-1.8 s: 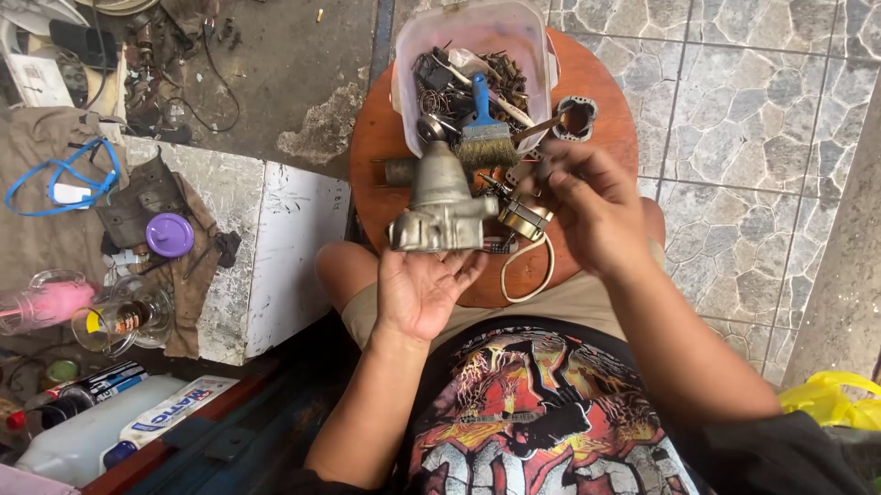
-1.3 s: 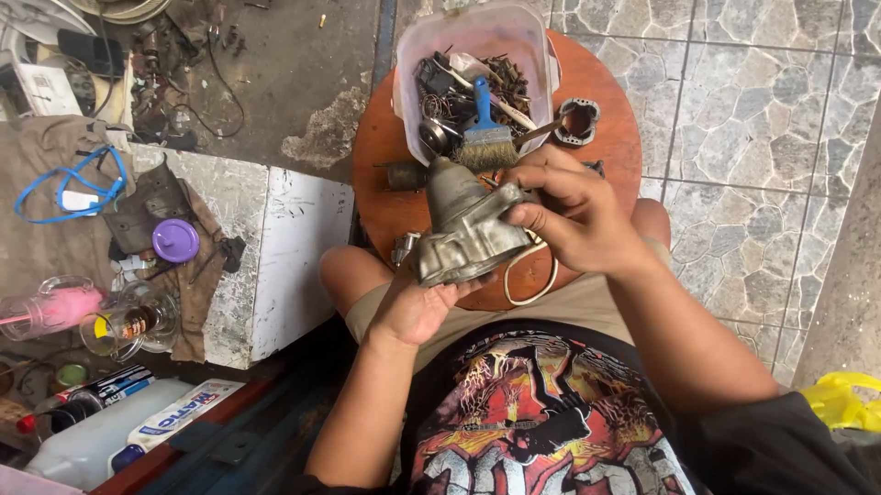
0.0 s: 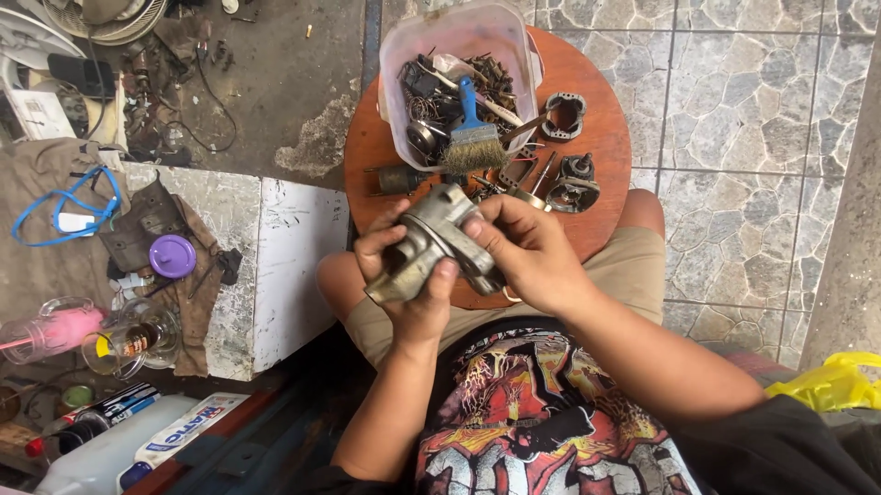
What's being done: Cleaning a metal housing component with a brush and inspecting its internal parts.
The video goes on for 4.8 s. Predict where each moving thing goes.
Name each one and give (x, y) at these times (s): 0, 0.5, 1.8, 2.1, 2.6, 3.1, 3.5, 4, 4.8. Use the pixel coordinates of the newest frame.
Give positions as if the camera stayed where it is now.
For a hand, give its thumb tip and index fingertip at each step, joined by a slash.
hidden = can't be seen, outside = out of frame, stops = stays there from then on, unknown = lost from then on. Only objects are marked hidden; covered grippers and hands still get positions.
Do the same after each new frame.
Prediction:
silver metal starter housing: (438, 241) (459, 233) (447, 238) (427, 231) (442, 236) (450, 246) (436, 240) (438, 237) (452, 229)
small piece of sandpaper: (483, 227) (501, 226) (466, 250) (473, 243) (484, 231) hidden hidden hidden hidden
left hand: (453, 263)/(402, 235) (368, 299)/(395, 177) (493, 274)/(411, 207) (476, 252)/(389, 205) (488, 271)/(406, 202) (501, 287)/(430, 218) (484, 278)/(394, 214) (486, 274)/(397, 211) (481, 268)/(450, 228)
right hand: (473, 224)/(469, 228) (493, 236)/(493, 243) (483, 240)/(489, 220) (525, 209)/(521, 200) (489, 231)/(485, 224) (452, 272)/(460, 234) (466, 260)/(469, 210) (461, 263)/(467, 205) (468, 254)/(479, 202)

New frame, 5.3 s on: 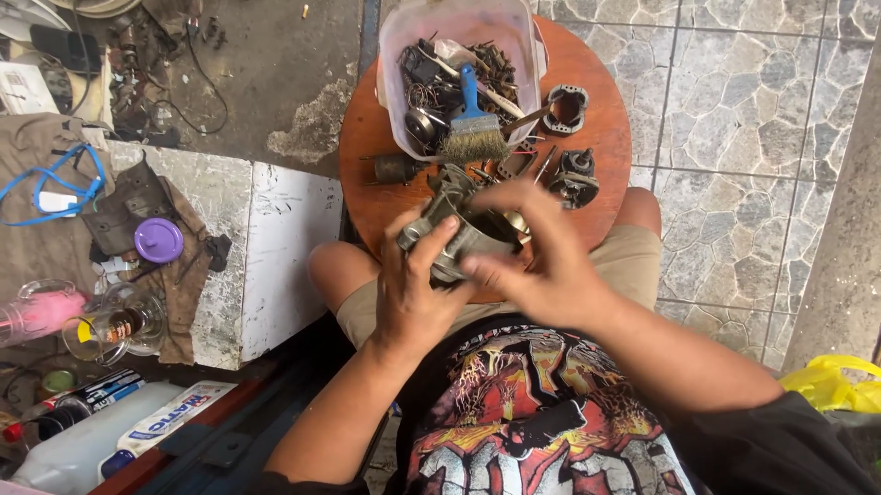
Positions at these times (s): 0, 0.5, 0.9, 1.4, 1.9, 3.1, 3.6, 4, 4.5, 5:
silver metal starter housing: (461, 231) (454, 243) (456, 244) (449, 243) (445, 246) (423, 234) (426, 235) (430, 238) (427, 240) (392, 246)
small piece of sandpaper: hidden hidden hidden (485, 242) (480, 244) (531, 207) (505, 207) (513, 214) (506, 196) (488, 213)
left hand: (478, 257)/(450, 222) (504, 289)/(430, 216) (497, 300)/(422, 206) (494, 305)/(421, 202) (481, 298)/(414, 211) (471, 266)/(379, 204) (466, 271)/(373, 203) (470, 276)/(380, 205) (467, 289)/(384, 205) (344, 288)/(381, 217)
right hand: (462, 259)/(472, 201) (475, 268)/(496, 205) (455, 264)/(465, 220) (476, 256)/(487, 222) (476, 251)/(481, 239) (545, 209)/(551, 205) (517, 219)/(522, 206) (515, 223)/(528, 213) (513, 207)/(519, 201) (487, 220)/(494, 216)

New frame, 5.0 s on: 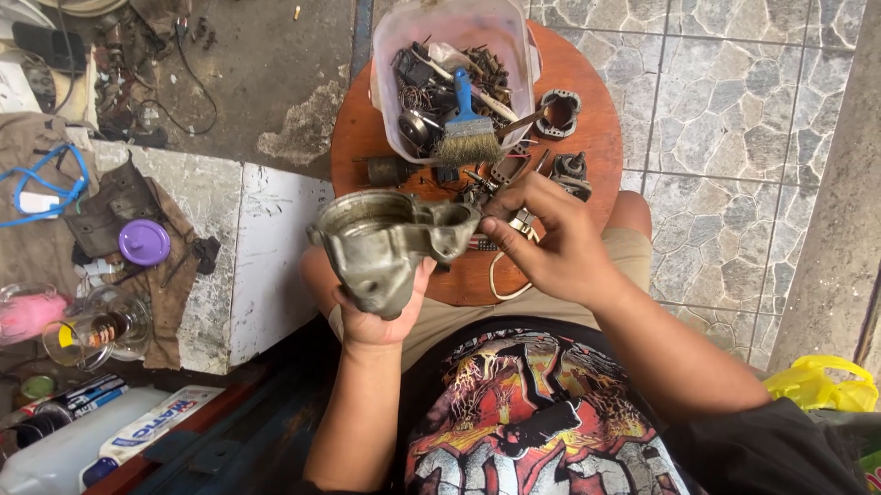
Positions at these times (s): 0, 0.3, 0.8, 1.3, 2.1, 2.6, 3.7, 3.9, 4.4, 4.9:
silver metal starter housing: (387, 247) (389, 249) (396, 239) (433, 242) (451, 234) (449, 236) (445, 242) (445, 241) (431, 229) (439, 248)
small piece of sandpaper: (485, 214) (478, 226) (492, 205) (455, 244) (464, 242) (473, 234) (467, 254) (462, 257) (540, 202) (466, 235)
left hand: (338, 290)/(376, 219) (343, 284)/(383, 218) (371, 274)/(370, 206) (483, 270)/(412, 220) (479, 254)/(455, 231) (478, 251)/(442, 233) (482, 262)/(423, 223) (491, 271)/(425, 221) (454, 257)/(376, 193) (414, 236)/(414, 206)
right hand: (483, 222)/(490, 218) (469, 232)/(475, 223) (499, 205)/(497, 201) (463, 245)/(463, 236) (467, 243)/(474, 243) (479, 237)/(487, 235) (478, 258)/(478, 253) (471, 257)/(474, 254) (540, 203)/(545, 191) (470, 243)/(465, 236)

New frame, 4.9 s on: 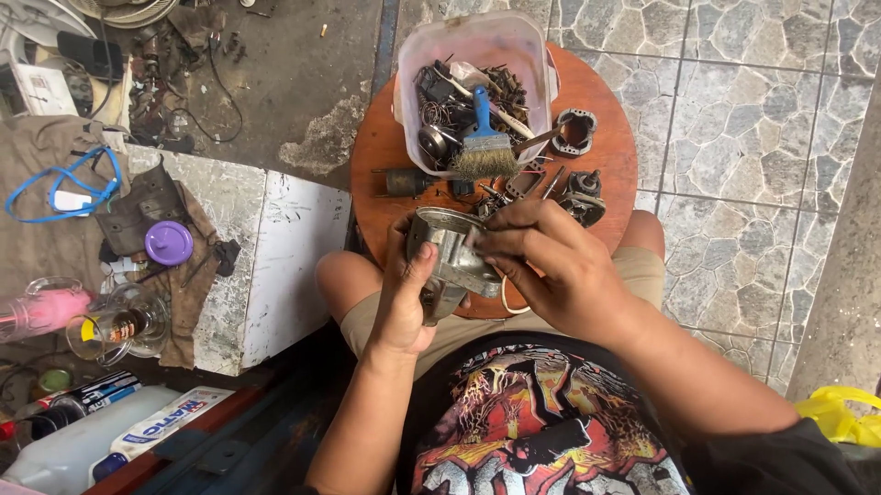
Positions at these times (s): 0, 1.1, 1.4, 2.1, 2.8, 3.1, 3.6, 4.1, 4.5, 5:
silver metal starter housing: (453, 256) (460, 247) (451, 247) (445, 248) (460, 243) (474, 249) (472, 239) (476, 239) (472, 241) (476, 234)
small piece of sandpaper: (480, 243) (502, 224) (483, 242) (477, 251) (491, 258) (495, 247) (483, 272) (495, 263) (543, 225) (498, 257)
left hand: (429, 243)/(429, 215) (481, 265)/(416, 205) (500, 274)/(413, 209) (493, 274)/(415, 221) (494, 274)/(440, 229) (490, 295)/(477, 250) (476, 288)/(481, 252) (478, 285)/(489, 252) (471, 275)/(466, 244) (478, 262)/(475, 262)
right hand: (484, 251)/(479, 244) (503, 223)/(502, 211) (480, 242)/(475, 237) (477, 256)/(486, 250) (497, 255)/(504, 256) (492, 248)/(502, 239) (486, 272)/(494, 266) (493, 266)/(503, 257) (536, 228)/(548, 217) (497, 264)/(508, 261)

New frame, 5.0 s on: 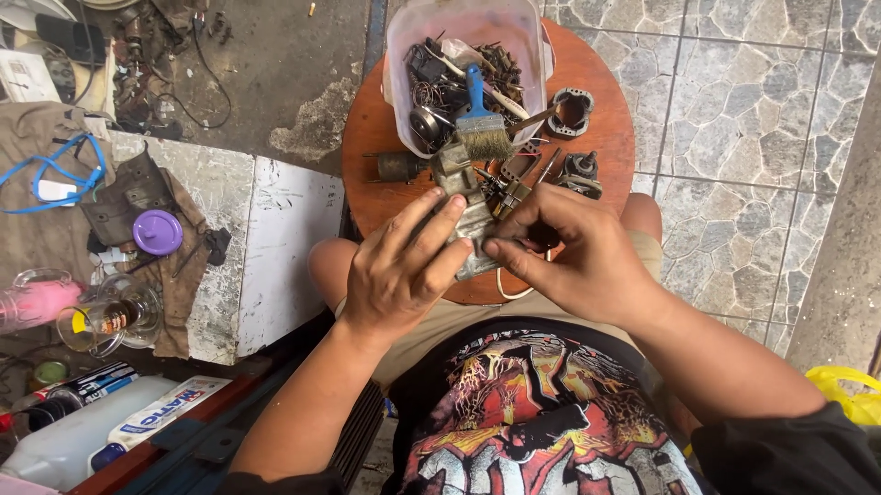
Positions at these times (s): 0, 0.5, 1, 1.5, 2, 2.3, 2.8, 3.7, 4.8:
silver metal starter housing: (467, 217) (473, 217) (477, 223) (475, 219) (479, 219) (477, 226) (464, 222) (474, 250) (433, 243)
small piece of sandpaper: (489, 241) (488, 224) (485, 223) (489, 229) (505, 218) (522, 210) (476, 236) (475, 230) (514, 209)
left hand: (469, 246)/(465, 246) (473, 246)/(478, 252) (480, 259)/(474, 241) (475, 256)/(477, 256) (458, 262)/(483, 269) (452, 258)/(481, 267) (458, 256)/(460, 254) (479, 299)/(467, 251) (471, 297)/(398, 209)
right hand: (489, 248)/(500, 244) (490, 225)/(501, 220) (482, 228)/(496, 216) (486, 232)/(499, 223) (511, 221)/(525, 216) (524, 216)/(539, 211) (477, 238)/(490, 229) (477, 235)/(490, 224) (517, 213)/(523, 202)

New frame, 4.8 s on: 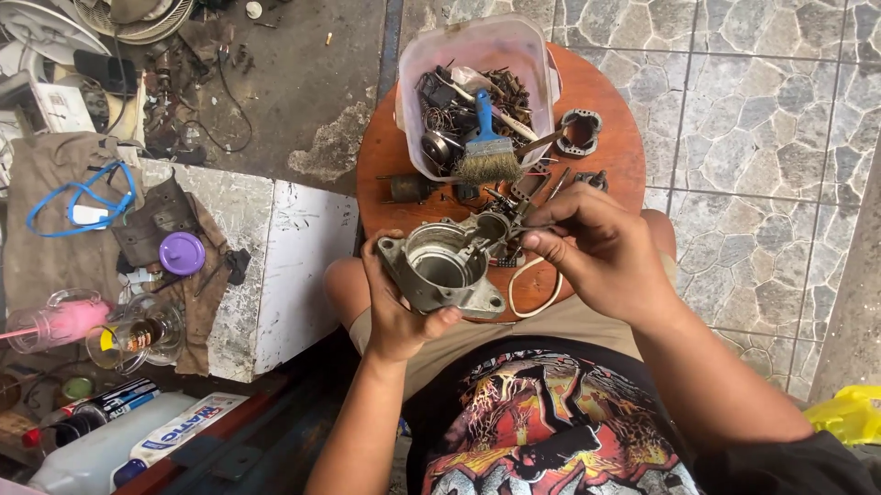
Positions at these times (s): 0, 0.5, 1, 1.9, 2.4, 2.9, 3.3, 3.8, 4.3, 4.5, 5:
silver metal starter housing: (443, 264) (441, 259) (443, 255) (431, 256) (438, 261) (470, 265) (462, 261) (455, 267) (446, 257) stops
small piece of sandpaper: (522, 231) (510, 235) (491, 230) (563, 156) (503, 224) (490, 212) (506, 222) (500, 239) stops
left hand: (481, 317)/(410, 231) (402, 259)/(421, 227) (448, 276)/(397, 224) (401, 254)/(424, 241) (390, 237)/(460, 235) (469, 255)/(439, 208) (452, 252)/(427, 210) (463, 267)/(431, 221) (475, 267)/(414, 226) (481, 265)/(414, 228) (473, 268)/(407, 228)
right hand: (525, 235)/(530, 224) (509, 240)/(519, 229) (491, 234)/(499, 227) (566, 164)/(577, 149) (509, 224)/(498, 221) (492, 221)/(492, 217) (505, 233)/(506, 214) (494, 251)/(508, 236) (488, 239)/(509, 232) (491, 245)/(507, 243) (496, 240)/(510, 238)

